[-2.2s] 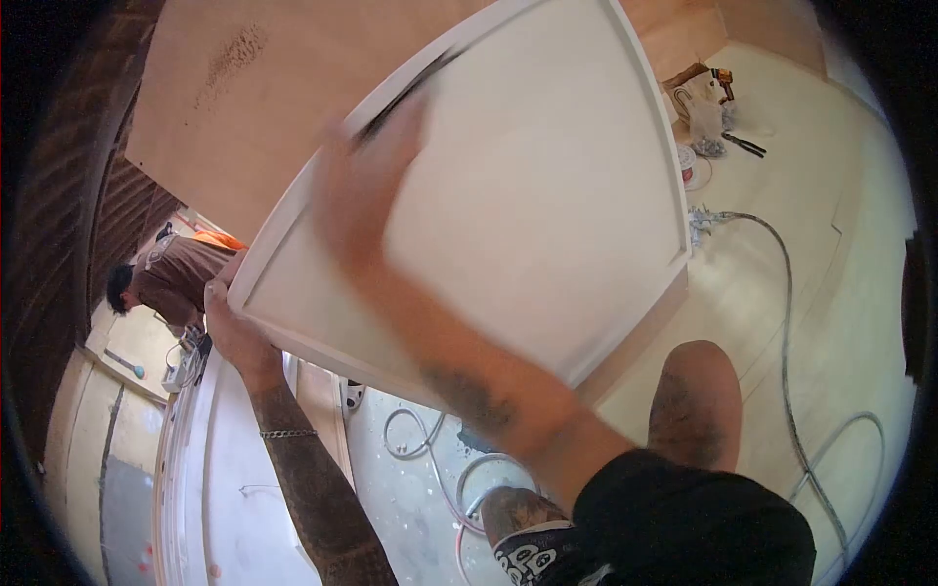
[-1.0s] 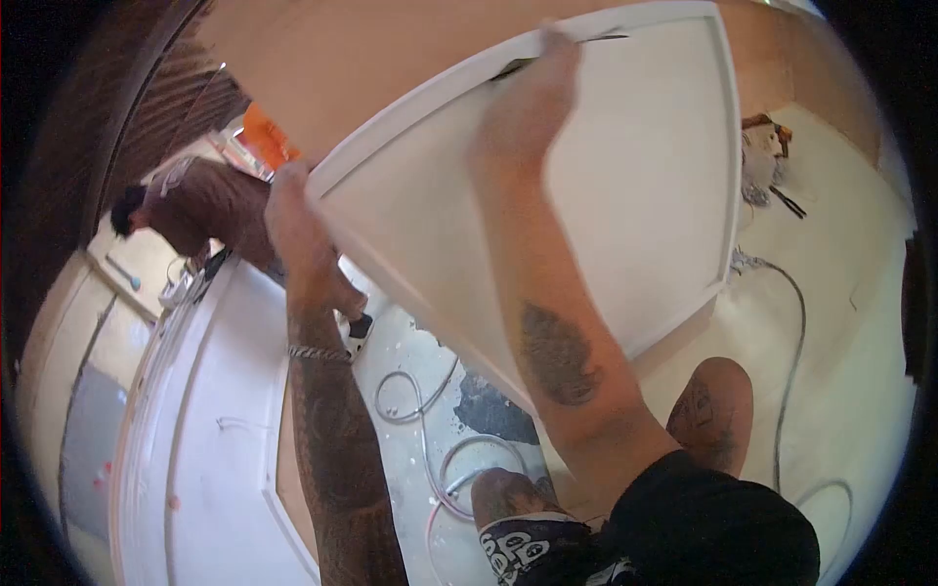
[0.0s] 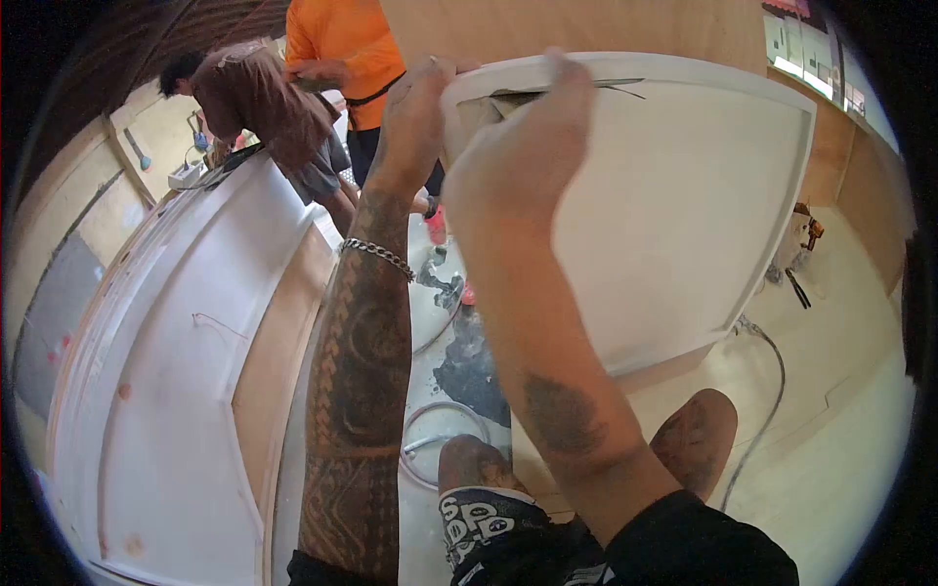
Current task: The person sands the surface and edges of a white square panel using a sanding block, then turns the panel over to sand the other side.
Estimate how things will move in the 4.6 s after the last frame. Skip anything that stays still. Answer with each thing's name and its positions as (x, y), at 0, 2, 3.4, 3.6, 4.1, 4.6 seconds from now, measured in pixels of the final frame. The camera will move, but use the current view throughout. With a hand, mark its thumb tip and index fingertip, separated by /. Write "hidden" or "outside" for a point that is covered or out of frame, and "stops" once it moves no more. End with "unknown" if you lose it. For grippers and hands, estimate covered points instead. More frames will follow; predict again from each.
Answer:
dark folded sandpaper: (539, 97) (523, 108) (620, 164) (501, 209) (484, 222) (466, 158)
white square panel: (638, 212) (637, 227) (600, 227) (619, 228) (630, 217) (632, 210)
right hand: (537, 57)/(521, 61) (499, 112)/(492, 98) (618, 193)/(615, 174) (510, 234)/(515, 205) (470, 229)/(483, 169) (462, 193)/(468, 131)

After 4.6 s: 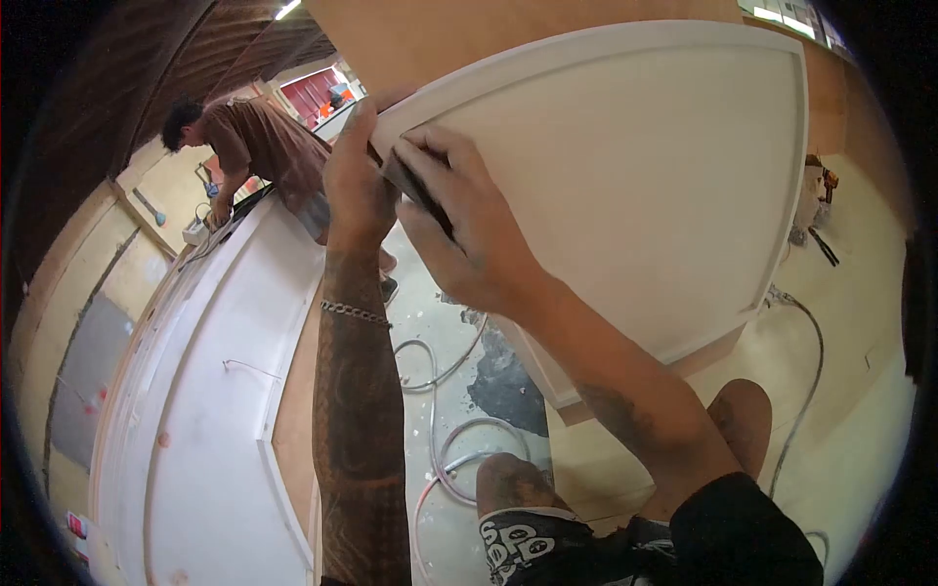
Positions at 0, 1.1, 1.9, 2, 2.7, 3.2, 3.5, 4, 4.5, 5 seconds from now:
dark folded sandpaper: (418, 190) (415, 188) (472, 264) (417, 172) (500, 311) (514, 334) (423, 200) (452, 244) (450, 239) (448, 235)
white square panel: (616, 205) (599, 205) (602, 204) (602, 206) (602, 206) (597, 211) (597, 205) (591, 249) (617, 304) (597, 276)
left hand: (359, 102)/(410, 91) (355, 110)/(403, 95) (361, 103)/(390, 85) (362, 104)/(392, 86) (356, 108)/(402, 88) (359, 104)/(397, 89) (381, 114)/(381, 96) (373, 108)/(350, 91) (421, 94)/(384, 82) (426, 82)/(383, 64)
right hand: (422, 228)/(415, 162) (418, 237)/(420, 161) (476, 296)/(473, 242) (441, 227)/(435, 170) (491, 340)/(493, 277) (502, 359)/(505, 293) (431, 251)/(444, 162) (453, 300)/(476, 231) (457, 298)/(455, 230) (452, 300)/(473, 241)

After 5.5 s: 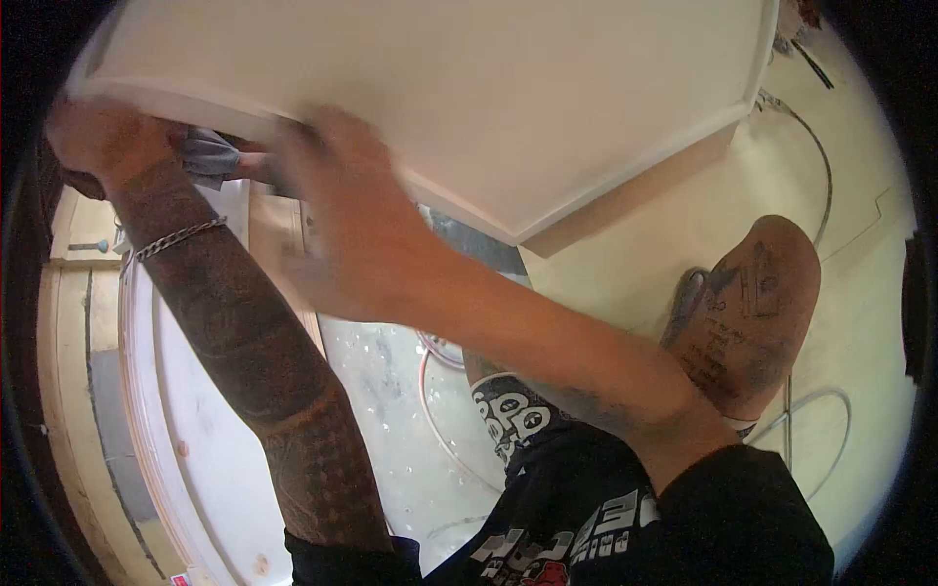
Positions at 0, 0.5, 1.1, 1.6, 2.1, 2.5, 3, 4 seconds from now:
dark folded sandpaper: (286, 161) (378, 182) (492, 213) (444, 170) (479, 197) (444, 211) (490, 247) (441, 239)
white square panel: (462, 66) (480, 75) (476, 91) (453, 100) (451, 86) (440, 83) (458, 91) (428, 69)
right hand: (315, 231)/(306, 138) (402, 241)/(401, 160) (481, 242)/(480, 189) (460, 199)/(453, 149) (464, 230)/(461, 170) (443, 240)/(436, 180) (486, 263)/(479, 217) (444, 273)/(425, 210)

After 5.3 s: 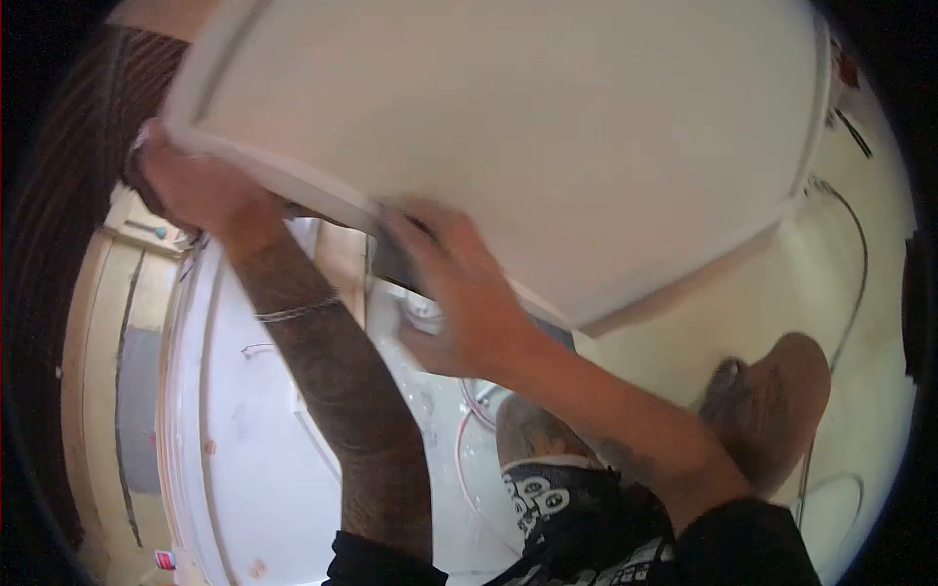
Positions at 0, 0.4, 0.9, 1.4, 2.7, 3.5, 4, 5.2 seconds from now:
dark folded sandpaper: (399, 252) (557, 320) (538, 316) (552, 321) (481, 240) (558, 209) (610, 180) (434, 128)
white square panel: (520, 125) (549, 135) (551, 145) (552, 150) (542, 77) (624, 131) (591, 82) (523, 94)
left hand: (179, 124)/(168, 112) (189, 101)/(170, 102) (194, 106)/(178, 103) (140, 120)/(173, 87) (206, 60)/(207, 49) (283, 62)/(321, 14) (348, 132)/(368, 122) (397, 151)/(409, 130)
right hand: (415, 310)/(404, 219) (546, 339)/(546, 294) (544, 341)/(547, 296) (549, 348)/(557, 306) (492, 288)/(490, 231) (560, 243)/(560, 206) (608, 205)/(617, 171) (448, 143)/(418, 116)

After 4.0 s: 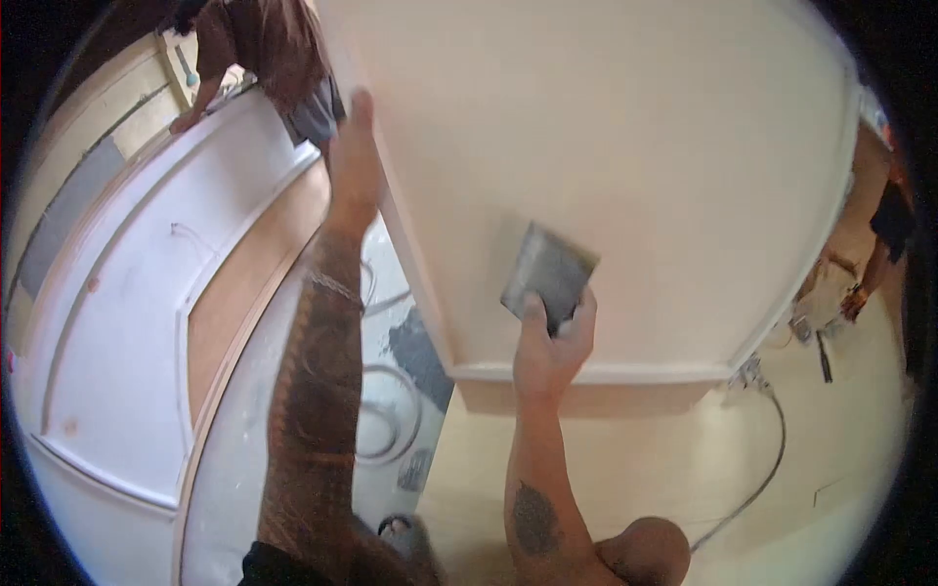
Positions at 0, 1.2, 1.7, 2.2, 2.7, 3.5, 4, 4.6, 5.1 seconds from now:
dark folded sandpaper: (550, 275) (428, 138) (390, 25) (382, 19) (407, 81) (440, 134) (423, 100) outside (466, 193)
white square panel: (594, 183) (518, 151) (468, 153) (453, 175) (460, 177) (472, 168) (471, 161) (474, 155) (501, 154)
left hand: (358, 94)/(386, 100) (387, 139)/(415, 130) (377, 144)/(407, 130) (379, 145)/(415, 132) (390, 141)/(418, 128) (373, 145)/(408, 129) (367, 144)/(407, 127) (373, 144)/(409, 131) (401, 152)/(419, 133)
right hand: (534, 296)/(563, 272) (431, 159)/(422, 118) (394, 61)/(369, 21) (385, 46)/(366, 5) (410, 110)/(389, 62) (429, 150)/(418, 103) (417, 118)/(399, 68) (397, 43)/outside (451, 218)/(440, 174)

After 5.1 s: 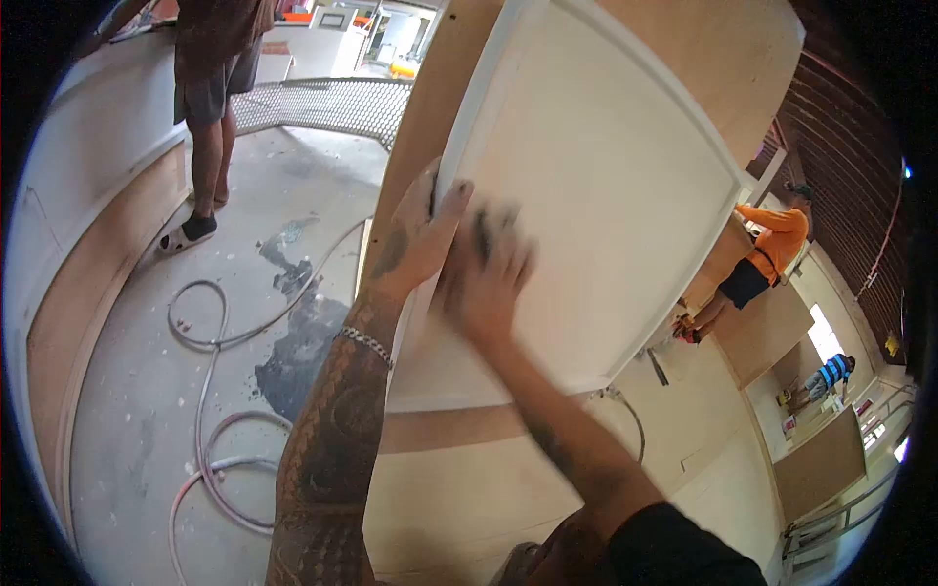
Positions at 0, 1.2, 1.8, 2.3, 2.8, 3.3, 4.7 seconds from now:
dark folded sandpaper: (487, 242) (495, 202) (543, 92) (514, 158) (500, 187) (475, 257) (560, 47)
white square panel: (569, 227) (574, 247) (570, 235) (559, 238) (561, 233) (568, 240) (572, 228)
right hand: (453, 261)/(466, 216) (460, 230)/(475, 181) (501, 119)/(530, 67) (472, 187)/(493, 134) (466, 215)/(486, 164) (447, 262)/(469, 214) (519, 79)/(541, 33)

